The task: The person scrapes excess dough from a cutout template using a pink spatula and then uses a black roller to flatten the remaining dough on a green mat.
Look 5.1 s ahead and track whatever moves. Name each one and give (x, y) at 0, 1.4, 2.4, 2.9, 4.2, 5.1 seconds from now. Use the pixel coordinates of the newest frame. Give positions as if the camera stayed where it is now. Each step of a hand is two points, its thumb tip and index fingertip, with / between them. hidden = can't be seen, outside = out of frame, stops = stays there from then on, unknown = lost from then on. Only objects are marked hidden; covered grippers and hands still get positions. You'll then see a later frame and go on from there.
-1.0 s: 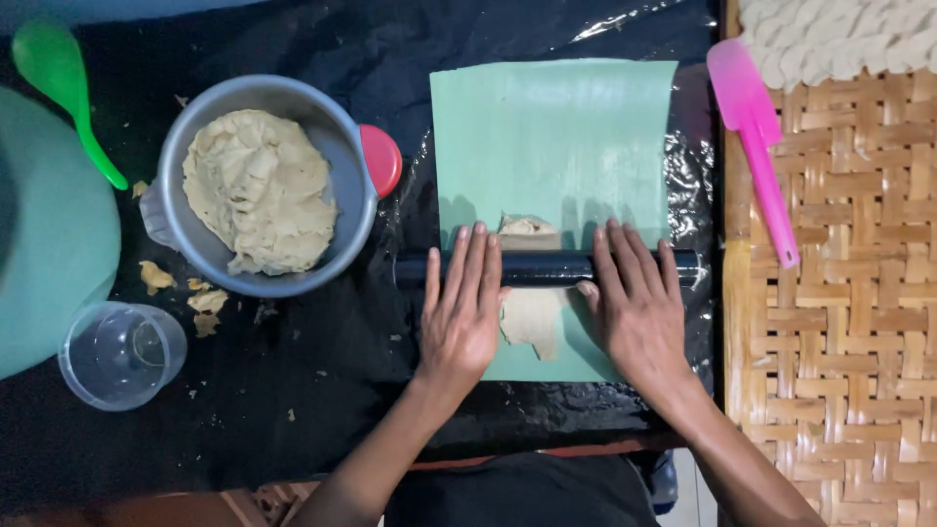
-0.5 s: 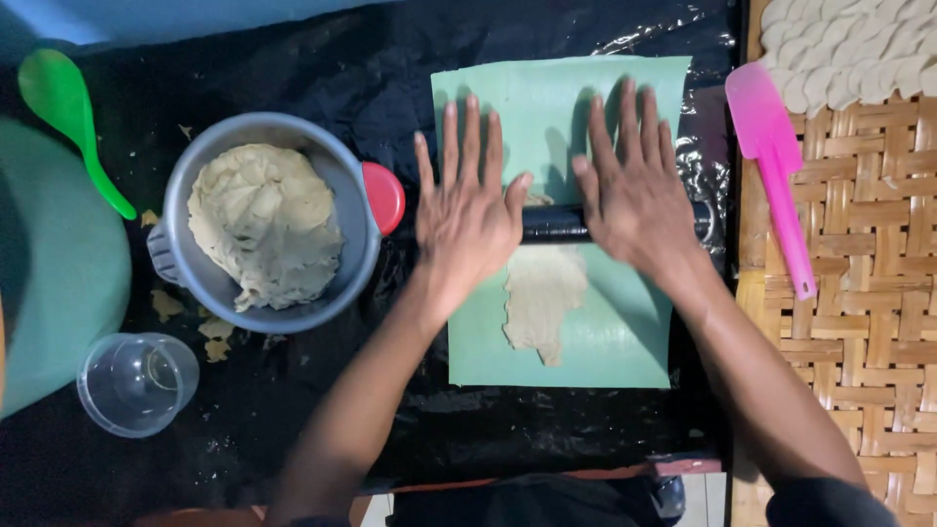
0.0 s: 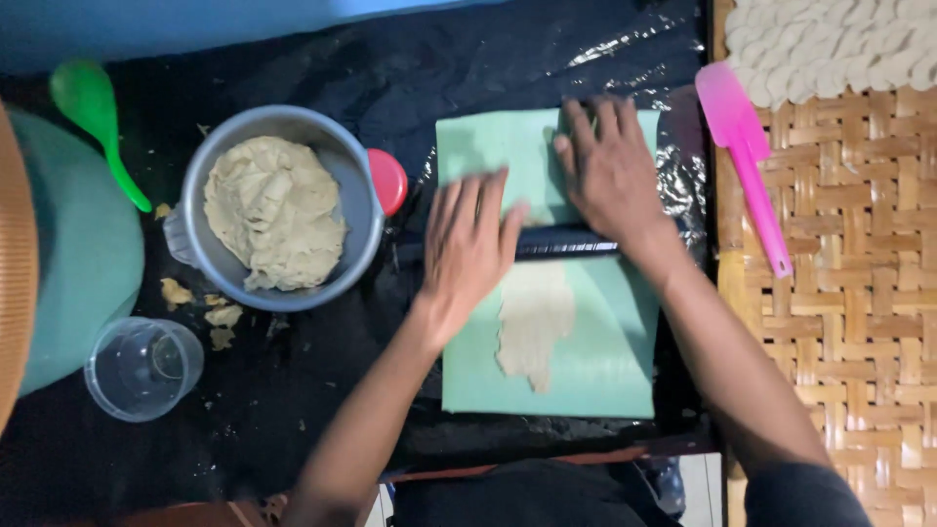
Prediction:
black roller: (539, 243) (539, 232) (531, 297) (530, 223) (525, 201) (528, 173)
green mat: (548, 265) (553, 303) (540, 297) (542, 282) (535, 272) (539, 255)
flattened strip of dough: (534, 303) (534, 325) (521, 314) (523, 298) (519, 287) (522, 257)
left hand: (525, 207)/(504, 169) (521, 190)/(481, 127) (507, 322)/(497, 276) (516, 174)/(469, 118) (506, 182)/(474, 124) (511, 201)/(494, 153)
right hand: (559, 142)/(572, 101) (591, 158)/(605, 101) (568, 313)/(578, 267) (560, 158)/(581, 100) (547, 156)/(553, 101) (540, 114)/(544, 107)

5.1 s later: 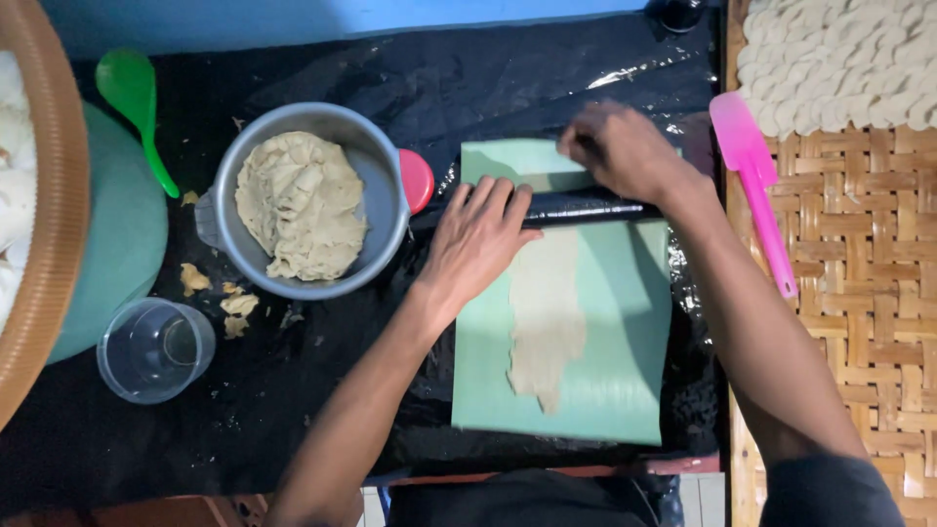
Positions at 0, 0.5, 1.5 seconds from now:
black roller: (556, 211) (557, 219) (542, 286)
green mat: (562, 291) (555, 250) (555, 250)
flattened strip of dough: (546, 293) (543, 258) (531, 253)
left hand: (537, 237)/(524, 189) (529, 187)/(497, 133) (522, 282)/(492, 226)
right hand: (569, 154)/(573, 148) (580, 145)/(626, 83) (588, 260)/(621, 209)

